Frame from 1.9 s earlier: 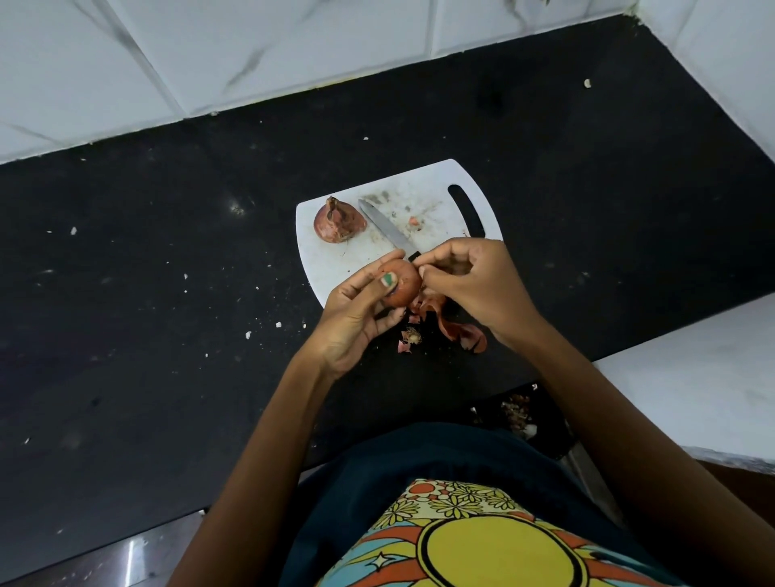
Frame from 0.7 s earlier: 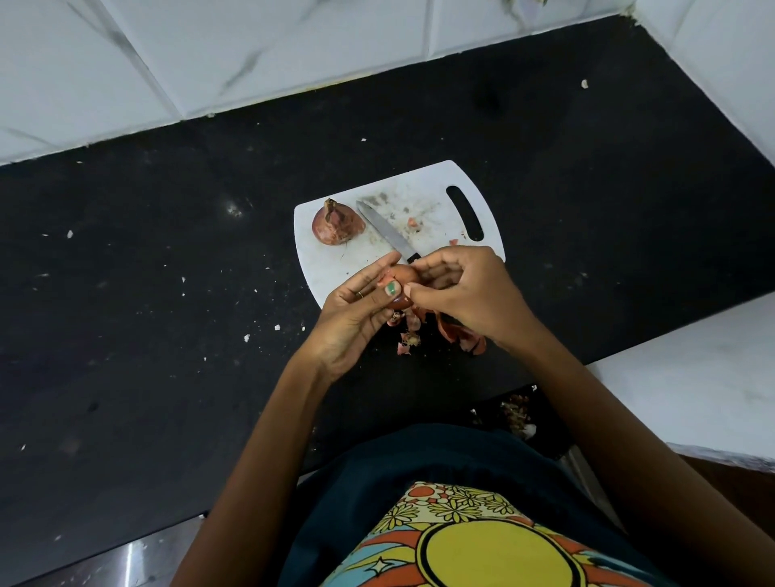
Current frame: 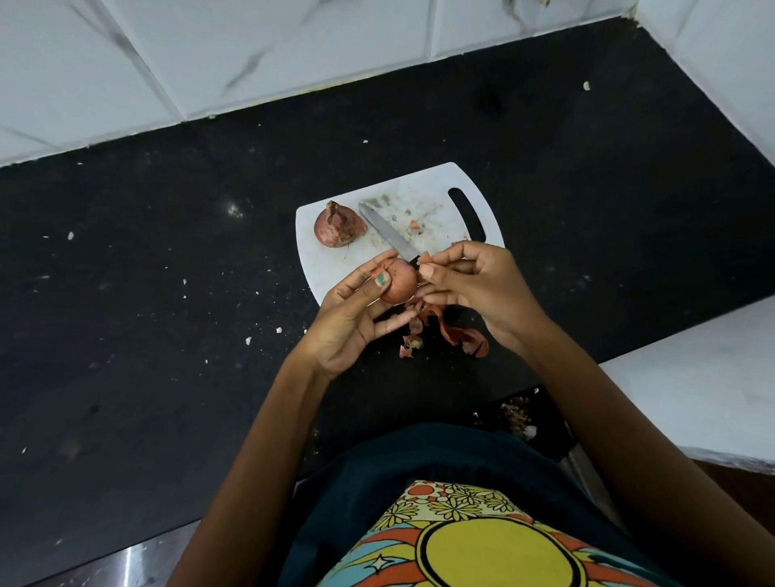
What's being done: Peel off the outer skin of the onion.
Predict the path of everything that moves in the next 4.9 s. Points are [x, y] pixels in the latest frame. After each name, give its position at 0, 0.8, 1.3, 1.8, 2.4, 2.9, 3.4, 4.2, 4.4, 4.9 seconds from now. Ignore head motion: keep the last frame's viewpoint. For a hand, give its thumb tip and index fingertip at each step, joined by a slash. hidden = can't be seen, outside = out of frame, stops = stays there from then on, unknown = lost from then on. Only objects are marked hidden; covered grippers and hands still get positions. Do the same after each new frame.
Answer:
left hand: [388, 280]/[400, 254] [402, 299]/[404, 256] [400, 304]/[406, 270] [403, 304]/[408, 271] [399, 287]/[406, 261] [397, 289]/[403, 256] [394, 296]/[403, 265] [402, 291]/[405, 257] [399, 290]/[402, 258] [406, 305]/[406, 262]
right hand: [424, 272]/[427, 266] [402, 278]/[404, 265] [423, 276]/[413, 273] [414, 282]/[407, 274] [424, 284]/[420, 270] [425, 290]/[442, 318] [419, 278]/[410, 267] [417, 267]/[421, 268] [425, 272]/[429, 273] [448, 293]/[427, 290]

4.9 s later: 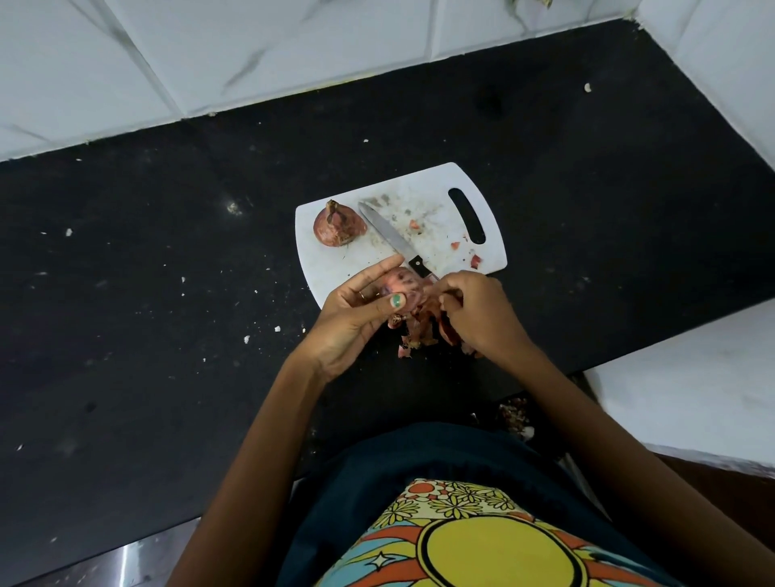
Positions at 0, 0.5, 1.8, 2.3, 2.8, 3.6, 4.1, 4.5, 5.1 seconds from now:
small red onion: [401, 289] [406, 284] [403, 280] [390, 276] [386, 284] [395, 287] [393, 282] [394, 280] [397, 291]
left hand: [405, 305]/[405, 262] [407, 300]/[407, 261] [399, 294]/[404, 273] [394, 274]/[401, 266] [382, 290]/[402, 257] [395, 297]/[402, 262] [395, 287]/[398, 257] [399, 279]/[402, 260] [400, 291]/[413, 265]
right hand: [447, 293]/[426, 291] [414, 279]/[413, 265] [424, 282]/[416, 255] [425, 272]/[423, 263] [440, 302]/[437, 297] [405, 289]/[404, 269] [405, 280]/[413, 270] [435, 275]/[443, 275] [403, 291]/[407, 271]

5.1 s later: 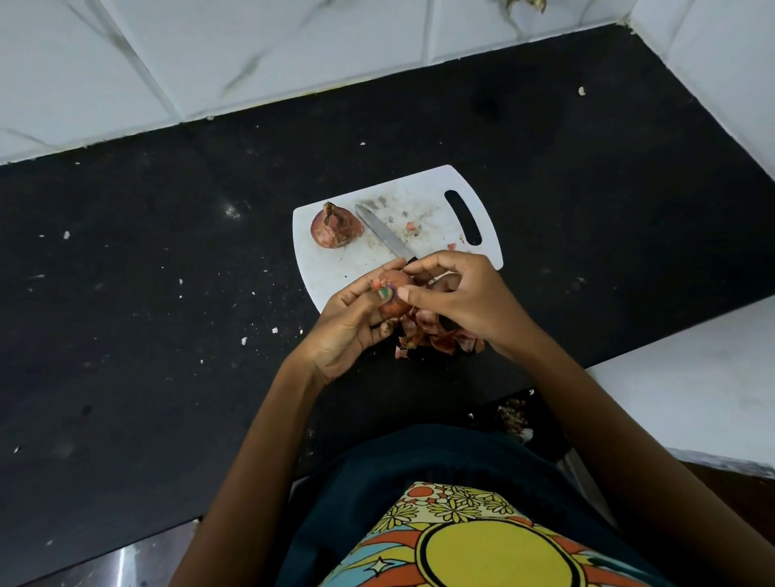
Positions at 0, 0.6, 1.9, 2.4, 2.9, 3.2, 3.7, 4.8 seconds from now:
right hand: [399, 291]/[403, 271] [423, 286]/[413, 275] [411, 272]/[422, 270] [437, 267]/[441, 271] [418, 261]/[416, 275] [403, 287]/[408, 265] [424, 276]/[414, 268] [435, 288]/[425, 285]

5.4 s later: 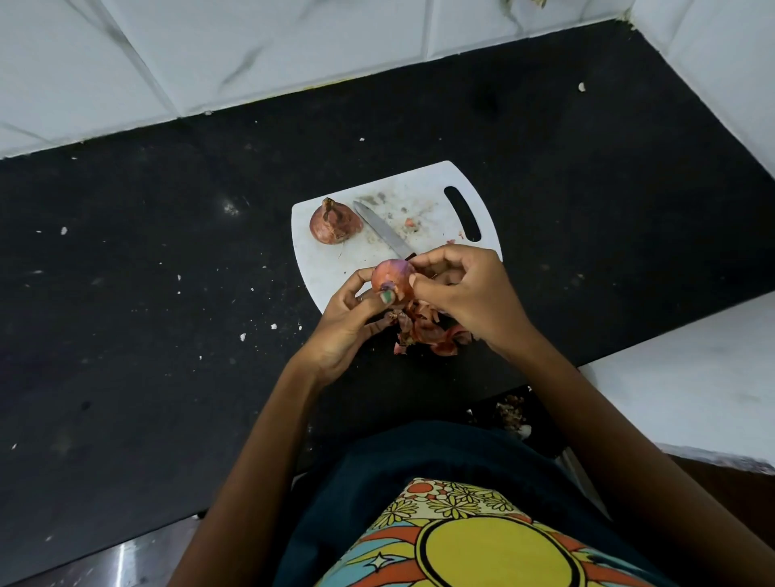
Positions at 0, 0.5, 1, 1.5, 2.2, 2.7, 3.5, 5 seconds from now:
left hand: [402, 295]/[398, 277] [400, 294]/[396, 277] [390, 292]/[399, 267] [395, 288]/[396, 267] [393, 292]/[398, 267] [396, 292]/[391, 269] [400, 295]/[396, 268] [405, 292]/[401, 260]
right hand: [409, 279]/[408, 261] [404, 278]/[414, 267] [433, 281]/[437, 279] [402, 266]/[407, 256] [418, 271]/[408, 258] [402, 264]/[409, 264] [434, 277]/[423, 279] [433, 269]/[436, 271]

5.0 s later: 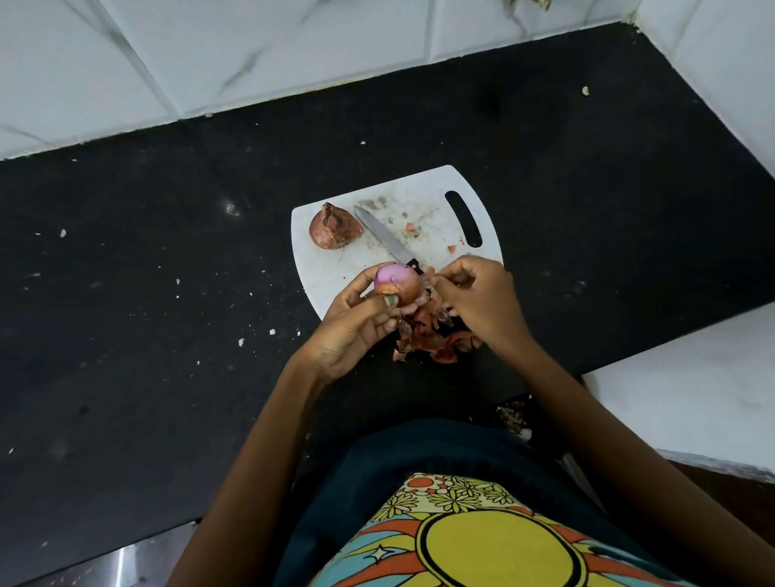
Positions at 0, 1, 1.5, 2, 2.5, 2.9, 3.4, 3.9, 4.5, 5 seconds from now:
left hand: [403, 300]/[400, 267] [392, 297]/[398, 272] [392, 295]/[395, 271] [391, 297]/[396, 274] [392, 299]/[394, 278] [394, 297]/[396, 273] [393, 299]/[398, 275] [397, 303]/[397, 277] [396, 297]/[397, 274] [383, 286]/[388, 275]
right hand: [433, 276]/[436, 279] [403, 282]/[401, 264] [397, 281]/[405, 267] [402, 283]/[403, 268] [410, 275]/[412, 272] [428, 278]/[437, 279] [421, 263]/[418, 268] [404, 294]/[400, 276] [421, 275]/[426, 274] [429, 280]/[428, 295]

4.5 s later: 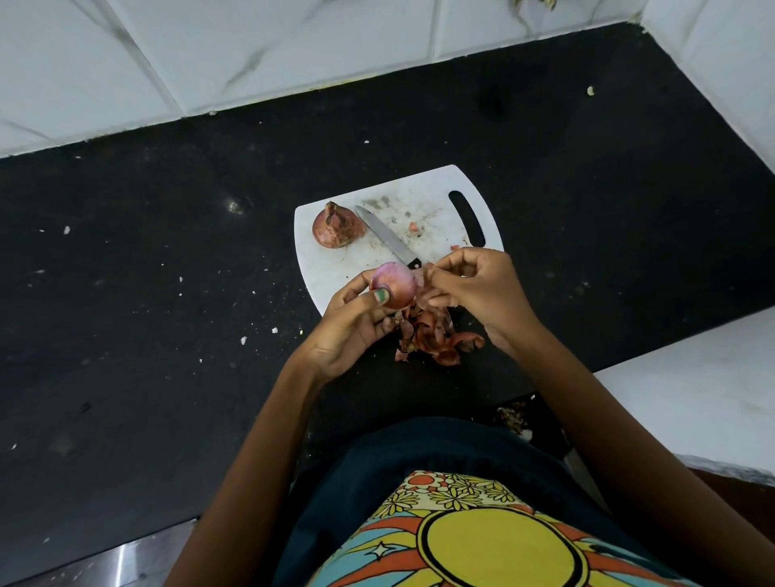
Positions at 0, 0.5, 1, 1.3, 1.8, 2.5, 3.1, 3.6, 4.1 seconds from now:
left hand: [399, 297]/[401, 274] [386, 286]/[391, 275] [393, 275]/[398, 281] [391, 281]/[391, 283] [389, 277]/[387, 284] [391, 279]/[388, 281] [396, 289]/[388, 287] [398, 296]/[390, 294] [398, 299]/[391, 294]
right hand: [425, 275]/[430, 273] [432, 280]/[431, 295] [402, 279]/[406, 261] [402, 283]/[404, 265] [398, 286]/[402, 263] [401, 282]/[405, 265] [402, 287]/[405, 270] [420, 287]/[414, 277] [406, 293]/[409, 279]

